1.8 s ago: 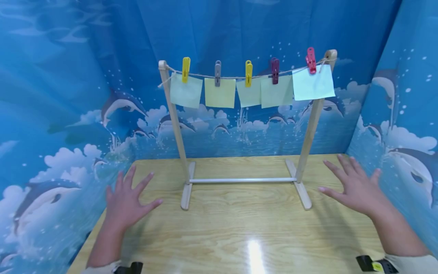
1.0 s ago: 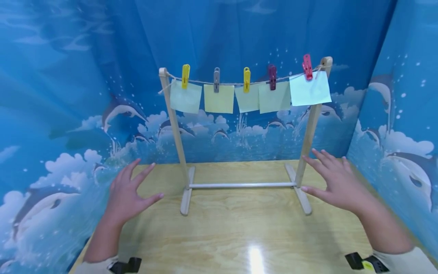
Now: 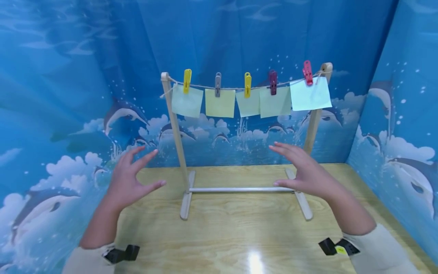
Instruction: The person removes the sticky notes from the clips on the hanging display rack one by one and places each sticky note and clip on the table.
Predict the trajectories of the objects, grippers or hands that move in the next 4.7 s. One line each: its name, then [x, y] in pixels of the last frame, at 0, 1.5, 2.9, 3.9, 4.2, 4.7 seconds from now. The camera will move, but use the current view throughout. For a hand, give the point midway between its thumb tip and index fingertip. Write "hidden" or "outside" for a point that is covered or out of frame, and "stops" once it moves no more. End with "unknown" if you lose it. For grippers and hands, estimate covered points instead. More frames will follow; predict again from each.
left hand: [160, 166] [166, 138] [169, 99] [179, 74] [182, 72] [185, 70]
right hand: [271, 165] [221, 142] [207, 123] [201, 113] [199, 113] [197, 113]

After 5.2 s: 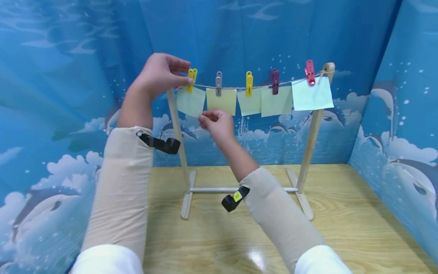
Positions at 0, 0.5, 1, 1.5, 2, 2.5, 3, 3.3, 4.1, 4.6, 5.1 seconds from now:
yellow clothespin: [192, 80] [194, 81] [194, 83] [190, 87] [187, 81] [182, 82] [176, 98] [175, 107] [178, 117] [178, 126] [178, 137]
pale green sticky note: [191, 102] [192, 103] [192, 105] [192, 107] [194, 111] [201, 120] [207, 127] [210, 130] [218, 135] [223, 140] [230, 146]
left hand: [190, 70] [193, 72] [196, 73] [193, 82] [186, 75] [180, 75] [173, 91] [172, 101] [175, 111] [173, 123] [173, 134]
right hand: [199, 115] [200, 116] [199, 118] [201, 120] [204, 124] [209, 132] [215, 140] [219, 143] [226, 149] [232, 154] [240, 159]

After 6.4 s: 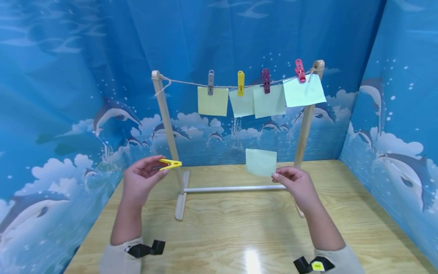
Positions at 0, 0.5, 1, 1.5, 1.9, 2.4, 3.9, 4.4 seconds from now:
yellow clothespin: [171, 164] [166, 182] [156, 192] [152, 192] [150, 192] [151, 191] [163, 196] [166, 197]
pale green sticky note: [261, 162] [286, 173] [306, 181] [316, 181] [318, 181] [322, 177] [314, 184] [314, 188]
left hand: [164, 161] [159, 181] [150, 193] [147, 193] [146, 194] [145, 195] [158, 199] [161, 199]
right hand: [273, 174] [298, 185] [319, 194] [328, 193] [329, 191] [333, 187] [325, 193] [327, 193]

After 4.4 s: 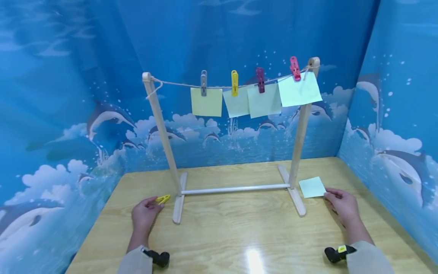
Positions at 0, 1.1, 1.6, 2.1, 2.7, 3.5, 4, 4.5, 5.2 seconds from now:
pale green sticky note: [312, 187] [311, 188] [309, 197] stops
left hand: [159, 202] [156, 202] [153, 200] [154, 200] [158, 188] [165, 168] [169, 157] [172, 146] [181, 127]
right hand: [326, 191] [324, 192] [323, 190] [314, 187] [304, 183] [285, 171] [272, 165] [260, 154] [245, 143]

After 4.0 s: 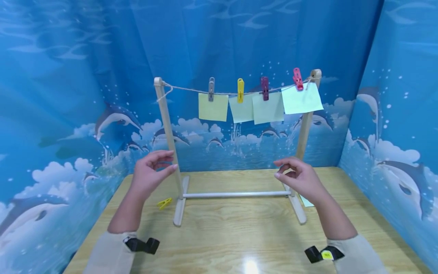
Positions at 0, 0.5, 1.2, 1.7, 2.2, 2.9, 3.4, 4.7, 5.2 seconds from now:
gray clothespin: [211, 89] [211, 89] [211, 89] [211, 89] [211, 89] [211, 89] [211, 89] [202, 87] [199, 110]
yellow sticky note: [213, 107] [213, 107] [213, 107] [213, 107] [213, 107] [213, 107] [213, 108] [221, 127] [231, 137]
left hand: [174, 158] [178, 148] [188, 130] [194, 115] [198, 100] [210, 88] [214, 83] [197, 78] [191, 102]
right hand: [274, 169] [263, 159] [249, 148] [242, 141] [235, 133] [226, 123] [222, 118] [233, 137] [244, 146]

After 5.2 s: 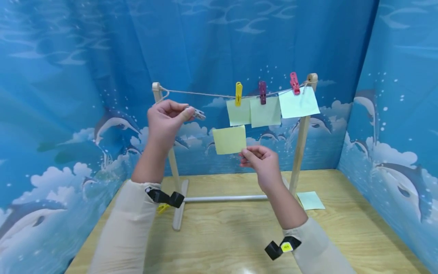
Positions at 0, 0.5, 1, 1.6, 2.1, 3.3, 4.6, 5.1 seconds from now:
gray clothespin: [197, 114] [191, 137] [183, 150] [180, 171] [174, 186] [148, 214] [141, 214] [143, 213]
yellow sticky note: [229, 140] [242, 148] [256, 153] [274, 173] [294, 179] [340, 199] [338, 197] [335, 192]
left hand: [190, 106] [183, 131] [176, 146] [176, 168] [169, 184] [141, 216] [135, 216] [138, 214]
right hand: [242, 149] [254, 159] [268, 164] [286, 182] [306, 190] [350, 211] [349, 208] [346, 202]

